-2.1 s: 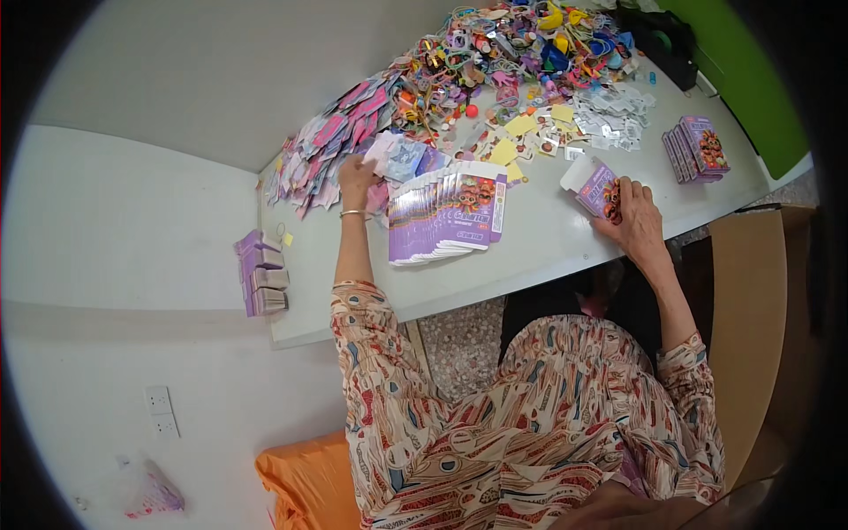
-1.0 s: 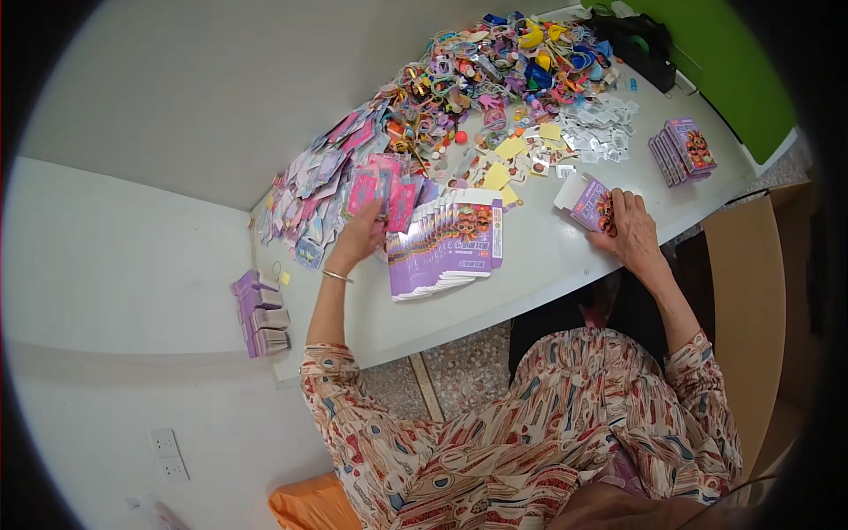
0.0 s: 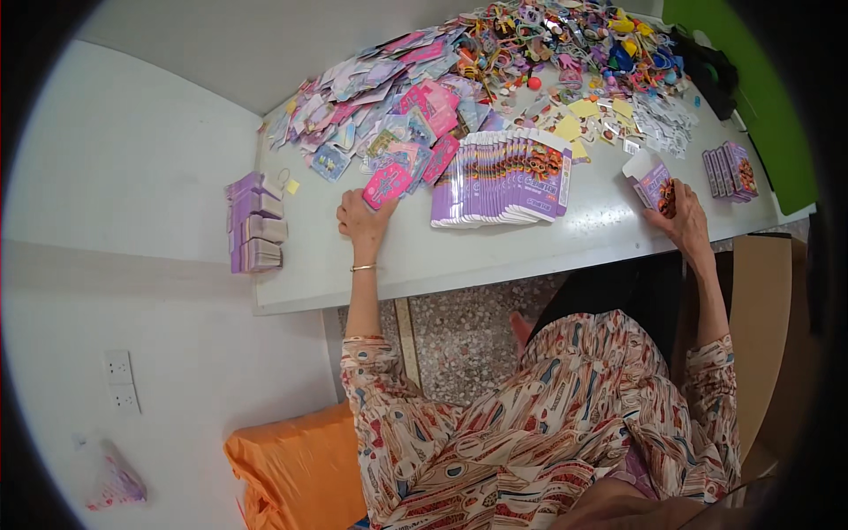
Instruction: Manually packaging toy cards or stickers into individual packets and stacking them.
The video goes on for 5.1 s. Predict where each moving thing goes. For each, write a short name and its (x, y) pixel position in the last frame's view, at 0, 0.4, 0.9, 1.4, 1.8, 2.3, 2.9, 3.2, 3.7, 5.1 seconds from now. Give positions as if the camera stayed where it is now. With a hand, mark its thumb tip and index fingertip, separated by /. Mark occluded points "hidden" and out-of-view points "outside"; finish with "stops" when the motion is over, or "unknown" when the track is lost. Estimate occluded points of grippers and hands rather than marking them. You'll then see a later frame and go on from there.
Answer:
purple toy box: (655, 187) (606, 184) (579, 199) (619, 188) (629, 175) (618, 170) (622, 177) (616, 175) (620, 180) (633, 175)
pink card packet: (387, 184) (409, 130) (556, 182) (601, 168) (612, 152) (601, 152) (607, 157) (601, 155) (613, 156) hidden
small clear trinket: hidden hidden hidden hidden hidden (517, 100) (548, 92) (596, 142) hidden hidden
left hand: (395, 201)/(362, 191) (375, 140)/(376, 141) (546, 169)/(543, 164) (511, 91)/(508, 94) (396, 88)/(398, 95) (520, 106)/(509, 100) (543, 98)/(545, 93) (590, 145)/(586, 144) (607, 155)/(608, 153) (627, 173)/(621, 157)
right hand: (650, 213)/(676, 180) (610, 222)/(628, 170) (587, 235)/(600, 175) (620, 222)/(640, 172) (626, 204)/(649, 157) (614, 200)/(637, 151) (619, 207)/(640, 161) (616, 209)/(637, 162) (620, 213)/(641, 169) (626, 198)/(653, 159)

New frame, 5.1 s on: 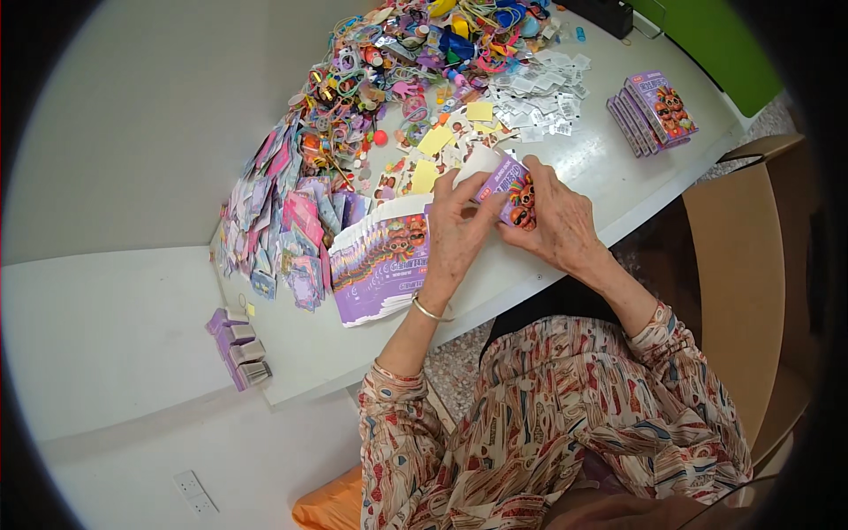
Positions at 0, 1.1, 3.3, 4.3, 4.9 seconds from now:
purple toy box: (510, 193) (516, 198) (574, 161) (600, 168) (600, 168)
purple toy box: (412, 245) (412, 245) (412, 245) (466, 216) (499, 219)
left hand: (500, 197)/(491, 177) (511, 211)/(501, 181) (453, 239)/(419, 203) (466, 187)/(452, 188) (475, 213)/(465, 189)
right hand: (510, 224)/(529, 161) (511, 225)/(520, 152) (567, 179)/(578, 121) (464, 244)/(488, 178) (492, 239)/(498, 196)

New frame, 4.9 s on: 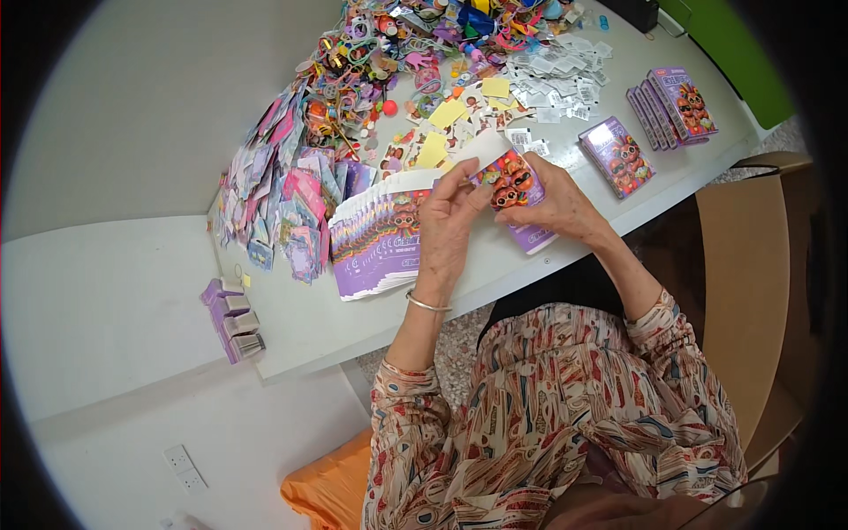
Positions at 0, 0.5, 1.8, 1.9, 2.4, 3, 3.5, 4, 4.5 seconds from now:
purple toy box: (514, 196) (532, 208) (539, 218) (536, 219) (538, 219) (531, 215) (544, 230) (543, 233) (551, 203)
left hand: (487, 190)/(477, 165) (498, 207)/(499, 185) (495, 192)/(498, 176) (495, 195)/(496, 180) (498, 207)/(506, 187) (490, 185)/(494, 170) (509, 208)/(509, 173) (508, 215)/(510, 184) (515, 196)/(519, 179)
right hand: (502, 218)/(511, 175) (520, 237)/(517, 190) (526, 242)/(527, 204) (525, 245)/(527, 207) (524, 244)/(525, 205) (554, 222)/(537, 164) (533, 220)/(521, 184) (533, 217)/(519, 184) (572, 264)/(548, 155)

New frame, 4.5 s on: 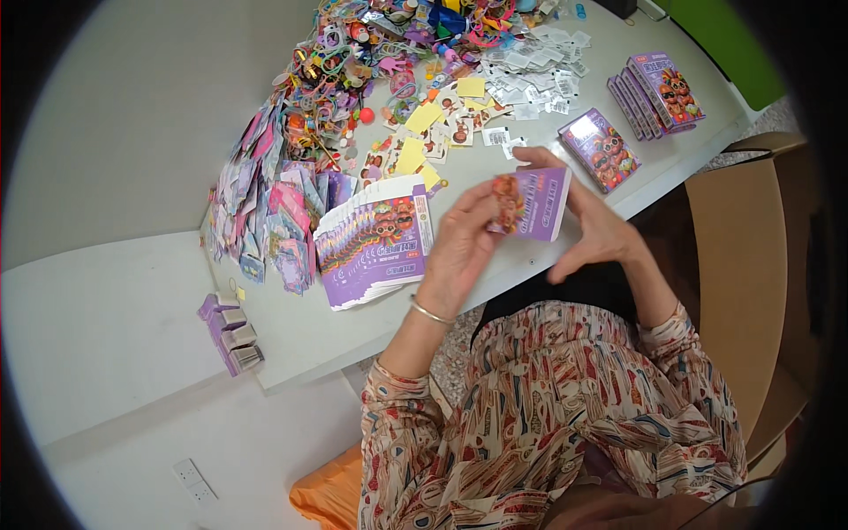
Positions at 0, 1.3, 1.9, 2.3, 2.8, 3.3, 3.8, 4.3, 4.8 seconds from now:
purple toy box: (529, 204) (614, 164) (545, 208) (516, 190) (516, 190) (517, 184) (517, 166) stops
yellow sticker sheet: hidden hidden (424, 117) (424, 117) (424, 117) (424, 117) (423, 116) (441, 112) (480, 137)
white barcode labels: (504, 140) (507, 141) (500, 173) (494, 200) (479, 175) hidden hidden hidden hidden
left hand: (494, 198)/(498, 179) (513, 149)/(495, 135) (516, 197)/(506, 196) (489, 171)/(483, 161) (486, 184)/(480, 171) (442, 140)/(445, 133) (418, 117)/(403, 113) (421, 121)/(418, 117) (478, 145)/(482, 135)
right hand: (553, 266)/(525, 154) (605, 205)/(626, 137) (555, 241)/(561, 176) (525, 225)/(537, 172) (528, 222)/(539, 172) (528, 219)/(537, 156) (523, 201)/(538, 139) stops

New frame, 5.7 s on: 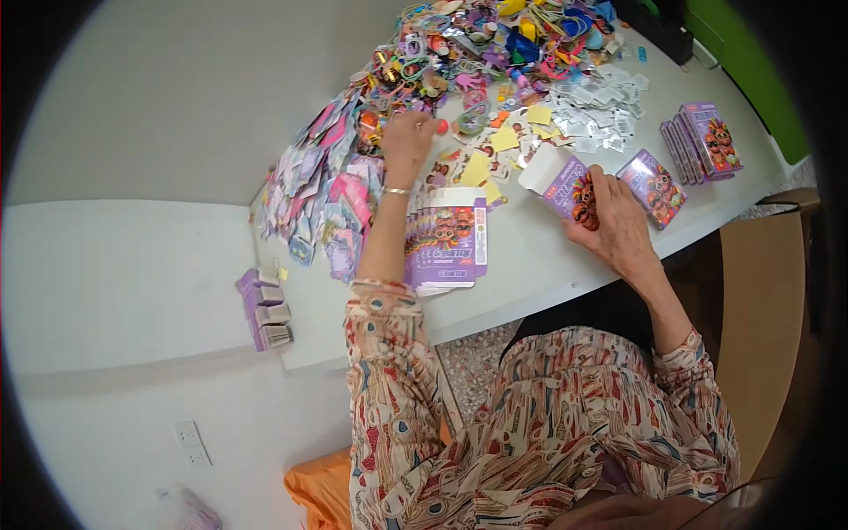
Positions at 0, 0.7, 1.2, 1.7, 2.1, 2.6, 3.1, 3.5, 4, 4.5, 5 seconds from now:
purple toy box: (574, 192) (566, 191) (555, 196) (552, 198) (560, 196) (561, 192) (560, 192) (560, 189) (555, 189) (552, 183) (553, 190)
blue card packet: hidden hidden (508, 158) (534, 183) (530, 172) (530, 167) stops
green coiled bracelet: (473, 121) (473, 121) (473, 121) (473, 121) (473, 121) (473, 121) (471, 114) (472, 107) (492, 115) (497, 105) (519, 129)
left hand: (430, 124)/(421, 124) (347, 165)/(338, 169) (475, 166)/(467, 156) (511, 197)/(512, 183) (460, 128)/(451, 125) (457, 121)/(445, 117) (467, 122)/(451, 121) (467, 111)/(459, 102) (486, 122)/(490, 109) (476, 108)/(476, 91) (503, 129)/(499, 112)
right hand: (573, 224)/(591, 170) (568, 224)/(587, 171) (557, 228)/(578, 176) (558, 232)/(575, 181) (559, 228)/(582, 173) (560, 223)/(583, 171) (559, 222)/(582, 173) (556, 221)/(580, 174) (556, 223)/(581, 170) (551, 217)/(576, 170) (551, 223)/(576, 179)

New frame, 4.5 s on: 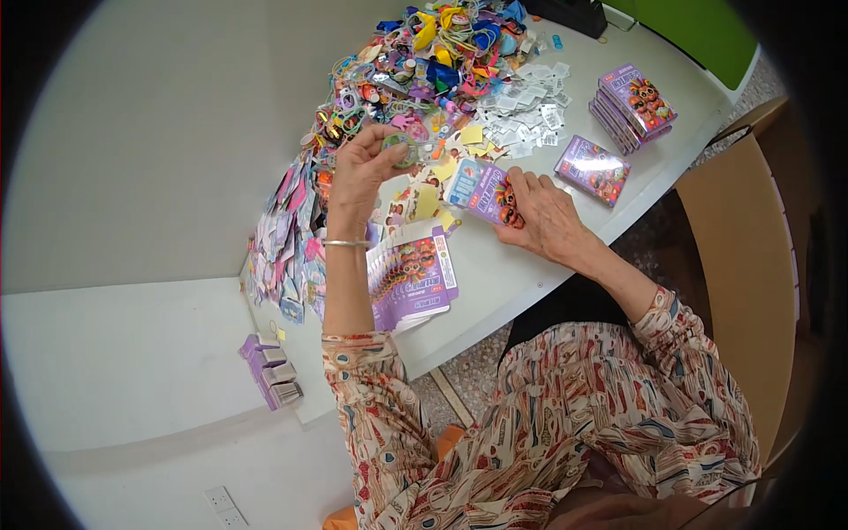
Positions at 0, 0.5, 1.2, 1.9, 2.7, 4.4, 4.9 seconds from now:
purple toy box: (496, 196) (498, 203) (500, 197) (505, 201) (513, 206) (511, 220) (513, 225)
green coiled bracelet: (400, 150) (421, 166) hidden hidden hidden hidden hidden
left hand: (405, 148)/(403, 132) (433, 161)/(427, 146) (455, 182)/(451, 169) (483, 198)/(482, 188) (498, 212)/(485, 186) (493, 216)/(491, 200) (495, 220)/(492, 205)
right hand: (503, 229)/(515, 177) (503, 234)/(516, 186) (507, 230)/(517, 178) (511, 232)/(517, 171) (511, 226)/(508, 171) (510, 243)/(507, 179) (510, 249)/(504, 182)

